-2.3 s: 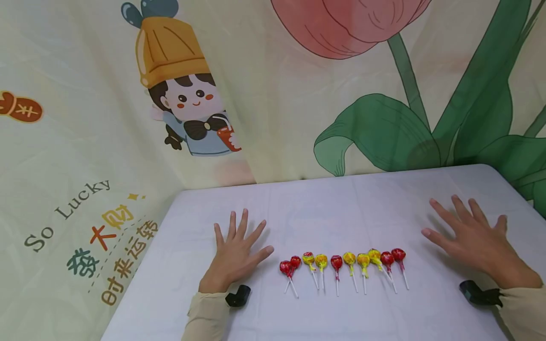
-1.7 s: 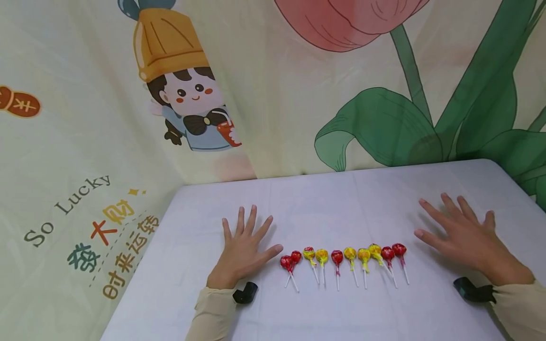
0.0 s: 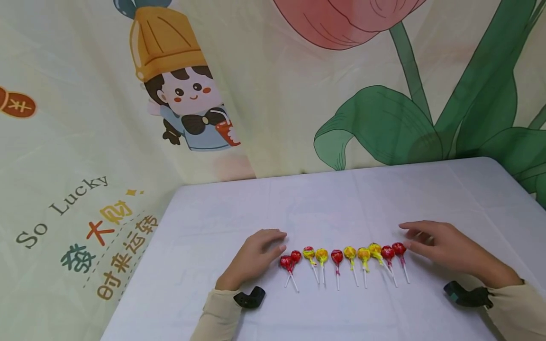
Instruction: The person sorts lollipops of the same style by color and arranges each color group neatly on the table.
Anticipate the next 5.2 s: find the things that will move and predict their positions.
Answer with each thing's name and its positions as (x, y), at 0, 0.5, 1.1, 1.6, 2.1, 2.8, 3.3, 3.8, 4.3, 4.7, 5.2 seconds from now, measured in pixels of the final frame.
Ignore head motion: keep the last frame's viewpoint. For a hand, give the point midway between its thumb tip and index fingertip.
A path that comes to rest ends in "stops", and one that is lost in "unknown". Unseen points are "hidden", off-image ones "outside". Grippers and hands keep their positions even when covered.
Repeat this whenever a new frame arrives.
red lollipop: (399, 252) (399, 252) (399, 252) (399, 252) (400, 251) (399, 249) (400, 242) (400, 240) (400, 234) (402, 229) (397, 220)
left hand: (272, 240) (275, 247) (277, 250) (274, 253) (275, 255) (275, 254) (274, 255) stops
right hand: (381, 236) (377, 240) (378, 244) (378, 247) (380, 247) (381, 243) (381, 238) (380, 235) (379, 227) (380, 219) (377, 212)

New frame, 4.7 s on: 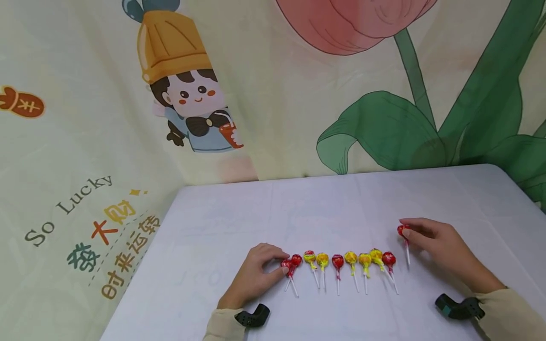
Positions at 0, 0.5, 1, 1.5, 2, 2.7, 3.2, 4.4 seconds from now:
red lollipop: (404, 234) (398, 225) (392, 215) (380, 204) (367, 201) (359, 200) (351, 198) (331, 198)
right hand: (382, 224) (378, 217) (372, 208) (362, 198) (349, 197) (341, 198) (333, 196) (313, 196)

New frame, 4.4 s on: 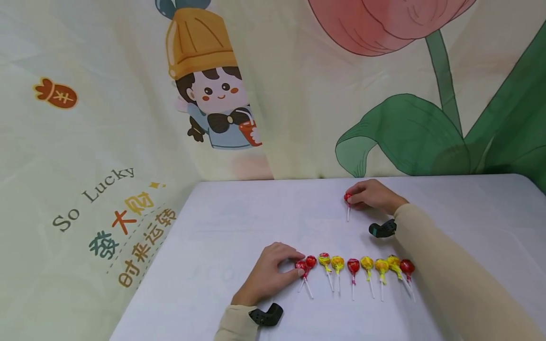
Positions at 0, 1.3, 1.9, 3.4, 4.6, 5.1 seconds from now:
right hand: (330, 197) (329, 196) (329, 194) (356, 212) (382, 233) (386, 244)

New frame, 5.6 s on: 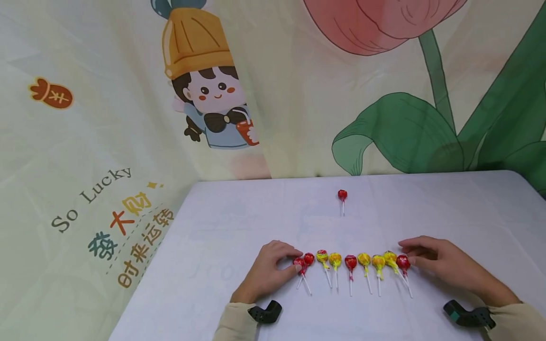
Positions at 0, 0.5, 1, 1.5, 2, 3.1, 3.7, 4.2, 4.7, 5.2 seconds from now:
red lollipop: (404, 265) (402, 264) (403, 265) (402, 266) (402, 265) (407, 262) (413, 258) (419, 252) (424, 245) (424, 241)
right hand: (384, 251) (383, 254) (383, 256) (384, 258) (382, 259) (389, 257) (395, 254) (400, 247) (405, 239) (406, 234)

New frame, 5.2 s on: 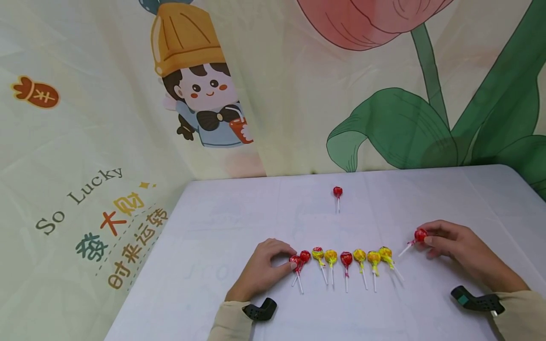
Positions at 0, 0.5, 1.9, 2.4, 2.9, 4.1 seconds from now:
red lollipop: (419, 237) (417, 233) (387, 203) (377, 198) (367, 198) (350, 192)
right hand: (401, 230) (398, 225) (370, 196) (360, 192) (350, 194) (334, 190)

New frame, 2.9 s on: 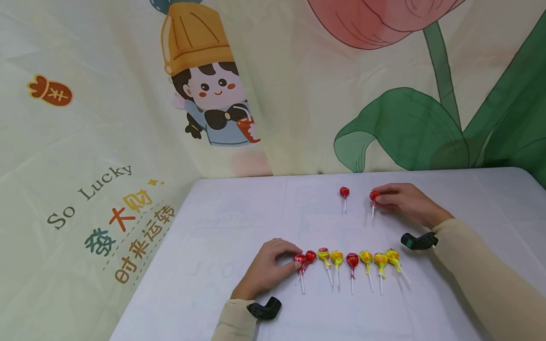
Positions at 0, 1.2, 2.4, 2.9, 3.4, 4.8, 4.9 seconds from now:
red lollipop: (375, 199) (357, 193) stops
red lollipop: (300, 261) (298, 261) (298, 257) (296, 249) (298, 246) (308, 230) (307, 227)
left hand: (287, 256) (285, 256) (285, 252) (282, 243) (284, 240) (295, 224) (293, 221)
right hand: (357, 195) (341, 190) (342, 188) (355, 196) (361, 203) (373, 236) (374, 238)

